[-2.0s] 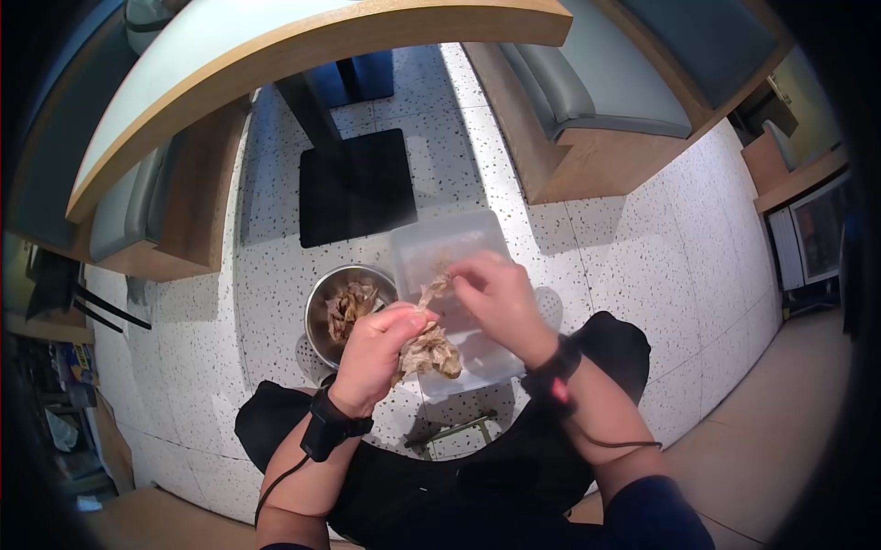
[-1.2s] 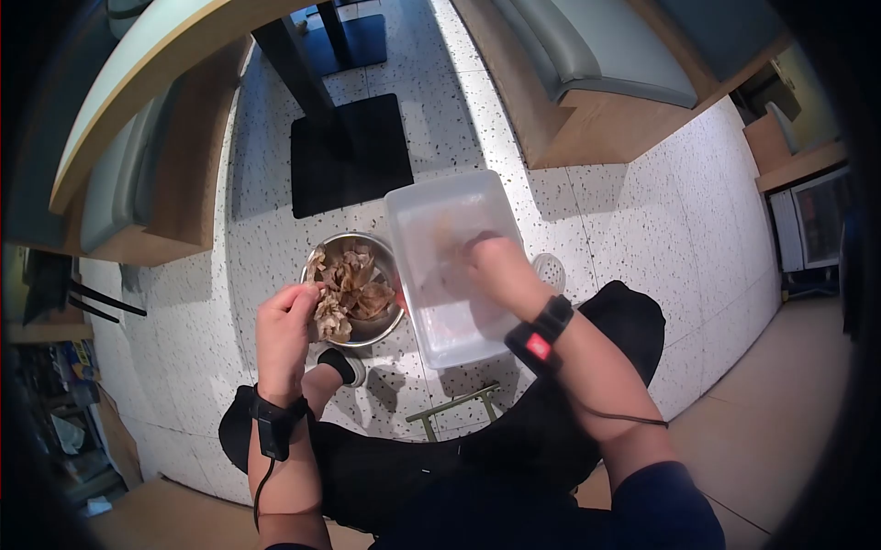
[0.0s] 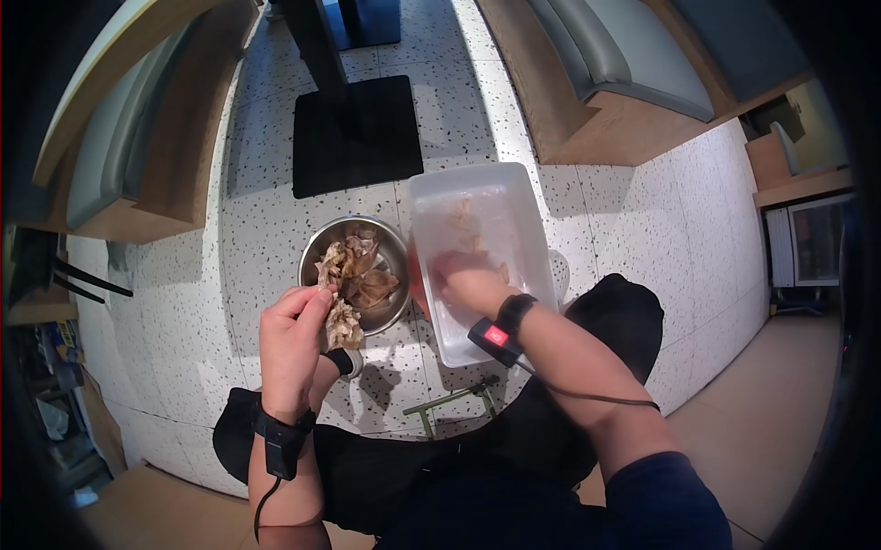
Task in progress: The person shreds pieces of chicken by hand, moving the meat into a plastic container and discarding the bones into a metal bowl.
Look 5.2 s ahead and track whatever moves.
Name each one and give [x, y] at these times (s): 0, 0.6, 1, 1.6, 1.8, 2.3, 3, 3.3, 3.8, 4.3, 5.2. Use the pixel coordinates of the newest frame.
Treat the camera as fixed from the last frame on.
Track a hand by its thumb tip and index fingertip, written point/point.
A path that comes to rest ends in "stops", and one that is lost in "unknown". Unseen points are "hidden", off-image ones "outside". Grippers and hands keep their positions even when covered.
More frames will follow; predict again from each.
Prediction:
large cooked chicken piece with skin: [341, 323] [320, 318] [314, 307] [416, 304] [448, 296] [463, 279] [459, 264] [465, 261] [477, 263] [479, 284] [450, 241]
left hand: [326, 296]/[335, 293] [308, 290]/[310, 291] [306, 293]/[301, 290] [377, 241]/[427, 244] [412, 234]/[453, 242] [414, 217]/[456, 230] [448, 289]/[459, 229] [466, 300]/[463, 229] [454, 274]/[445, 237] [437, 289]/[460, 270] [437, 267]/[419, 235]
right hand: [443, 280]/[439, 277] [412, 256]/[414, 248] [356, 277]/[346, 260] [452, 303]/[442, 278] [479, 285]/[470, 267] [497, 259]/[487, 251] [486, 270]/[485, 233] [500, 269]/[501, 242] [505, 266]/[485, 234] [523, 261]/[481, 252] [496, 228]/[479, 208]

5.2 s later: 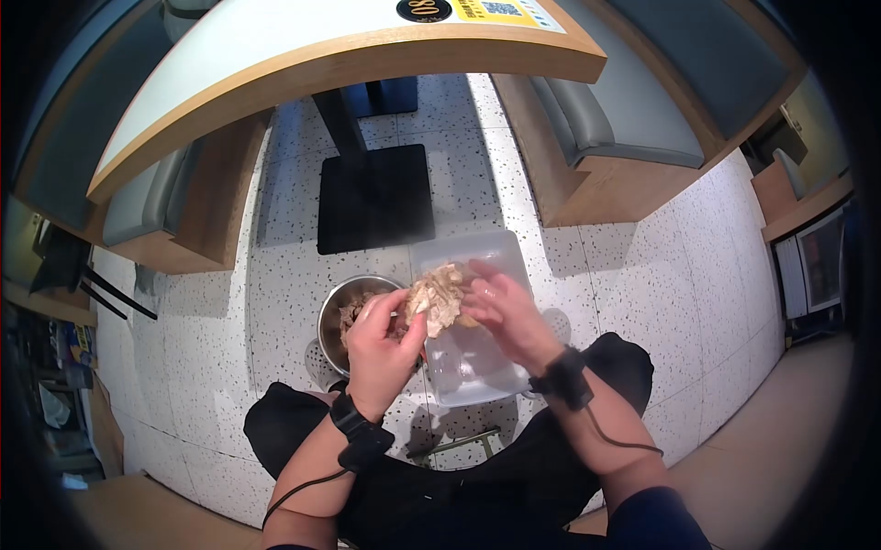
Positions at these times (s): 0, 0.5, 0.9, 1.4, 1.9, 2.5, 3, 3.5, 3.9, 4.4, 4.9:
large cooked chicken piece with skin: [436, 297] [449, 305] [457, 313] [453, 306] [458, 304] [460, 305] [460, 310] [457, 307] [506, 261] [461, 321] [461, 327]
left hand: [423, 317]/[410, 291] [437, 332]/[427, 298] [436, 334]/[435, 309] [437, 327]/[432, 302] [442, 328]/[440, 322] [444, 329]/[439, 338] [448, 324]/[444, 337] [440, 332]/[438, 341] [425, 352]/[425, 359] [427, 329]/[426, 304] [441, 334]/[436, 304]
right hand: [473, 287]/[466, 270] [449, 327]/[455, 274] [459, 328]/[451, 286] [454, 322]/[453, 277] [466, 316]/[457, 284] [461, 316]/[459, 296] [463, 315]/[460, 302] [461, 310]/[456, 301] [500, 270]/[504, 249] [466, 336]/[462, 306] [450, 320]/[442, 296]

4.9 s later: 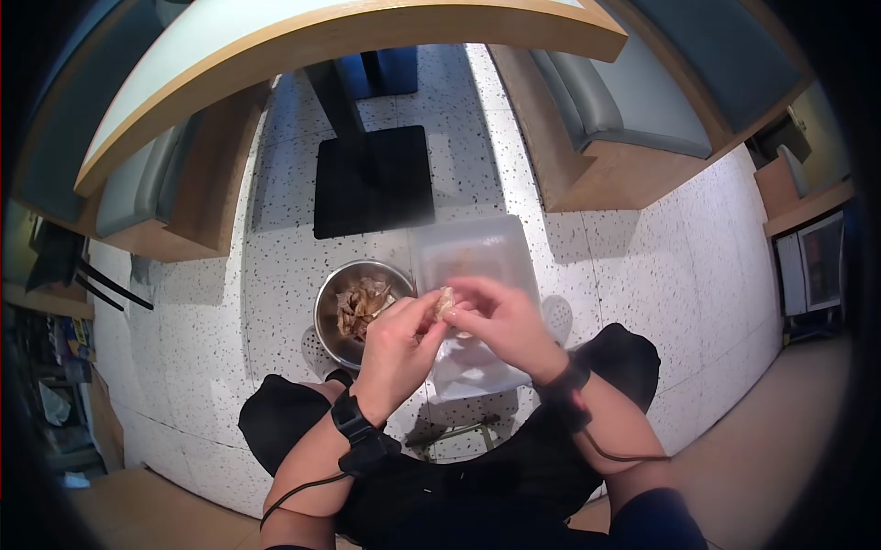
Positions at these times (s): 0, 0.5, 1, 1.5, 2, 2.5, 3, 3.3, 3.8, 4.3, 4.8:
left hand: [443, 325]/[439, 293] [450, 317]/[448, 289] [441, 312]/[443, 302] [426, 301]/[435, 297] [432, 309]/[432, 302] [394, 296]/[402, 291] [350, 297]/[354, 293] [346, 299]/[348, 292] [436, 316]/[432, 301] [435, 307]/[439, 301] [436, 307]/[436, 298]
right hand: [453, 311]/[445, 285] [463, 300]/[452, 285] [458, 303]/[447, 287] [454, 295]/[444, 289] [447, 302]/[441, 292] [445, 296]/[436, 288] [454, 286]/[439, 276] stops

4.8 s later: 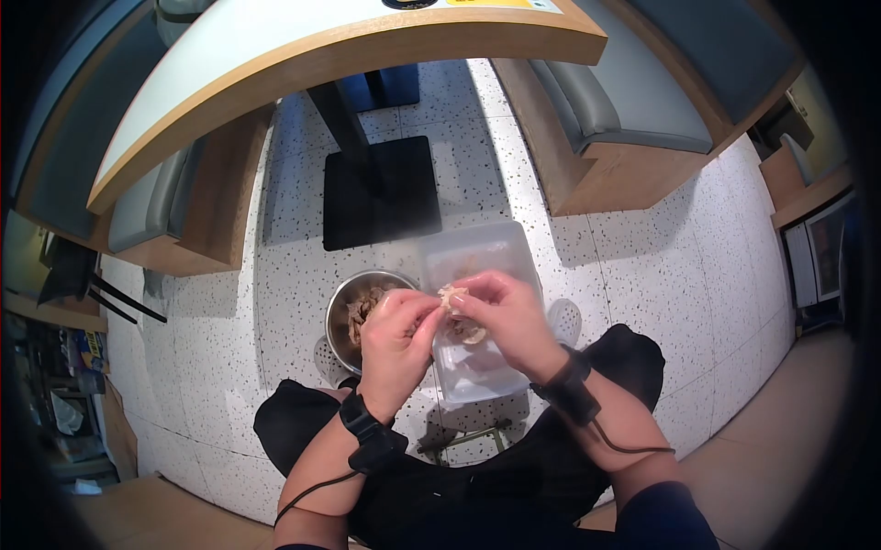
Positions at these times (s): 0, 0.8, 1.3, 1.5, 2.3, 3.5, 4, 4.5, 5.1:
small pale chicken piece: [450, 298] [451, 308] [463, 292] [461, 293] [460, 306] [475, 310] [480, 297] [468, 303] hidden
left hand: [437, 314]/[437, 305] [431, 318]/[435, 317] [355, 316]/[355, 313] [356, 328]/[352, 328] [455, 319]/[449, 311] [469, 312]/[469, 313] [467, 303]/[469, 287] [473, 307]/[471, 303] [453, 309]/[445, 278]
right hand: [456, 299]/[452, 289] [457, 308]/[451, 295] [470, 292]/[462, 280] [469, 293]/[460, 280] [466, 313]/[460, 298] [474, 313]/[472, 303] [486, 296]/[478, 285] [479, 306]/[478, 300] [487, 327]/[495, 326]

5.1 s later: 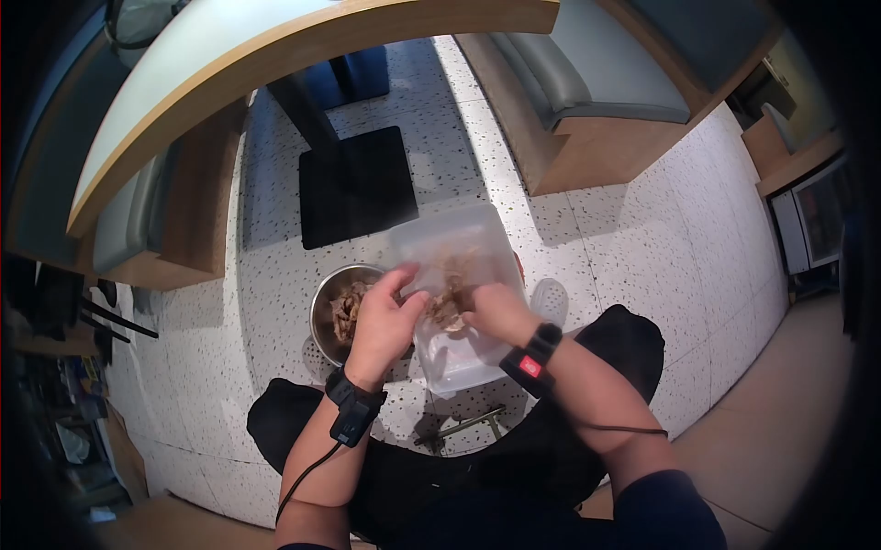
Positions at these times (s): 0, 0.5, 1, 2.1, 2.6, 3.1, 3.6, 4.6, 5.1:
large cooked chicken piece with skin: [452, 309] [449, 296] [425, 286] [420, 306] [417, 305] [414, 308] [416, 309] [421, 306] [452, 314]
left hand: [427, 298]/[418, 267] [416, 306]/[409, 282] [421, 295]/[414, 275] [409, 311]/[416, 297] [407, 314]/[419, 290] [408, 310]/[418, 297] [408, 315]/[416, 296] [421, 324]/[422, 292] [451, 331]/[443, 311]
right hand: [468, 314]/[476, 312] [477, 293]/[478, 290] [452, 309]/[448, 262] [444, 323]/[449, 307] [444, 317]/[449, 298] [431, 319]/[447, 311] [440, 293]/[449, 298] [505, 228]/[490, 242] [497, 228]/[473, 231]

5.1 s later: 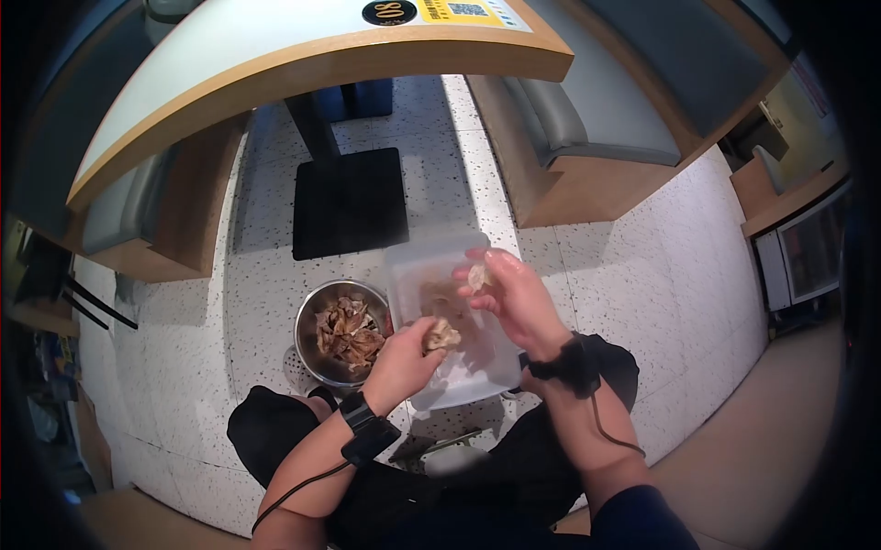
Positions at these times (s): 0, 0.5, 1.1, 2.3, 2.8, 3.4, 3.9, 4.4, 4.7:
thin chicken bone with meaty end: [478, 279] [428, 306] hidden [428, 308] [428, 315] [433, 317] [435, 304] [431, 309] [430, 313]
left hand: [439, 350]/[432, 330] [424, 303]/[429, 302] [438, 324]/[442, 311] [422, 320]/[423, 304] [432, 329]/[429, 316] [433, 328]/[432, 319] [416, 312]/[420, 299] [431, 318]/[433, 309] [426, 317]/[429, 310]
right hand: [492, 256]/[469, 257] [435, 317]/[429, 291] [440, 322]/[441, 302] [439, 309]/[440, 292] [434, 321]/[436, 305] [436, 317]/[443, 307] [450, 297]/[447, 289] [437, 317]/[442, 307] [435, 319]/[443, 314]

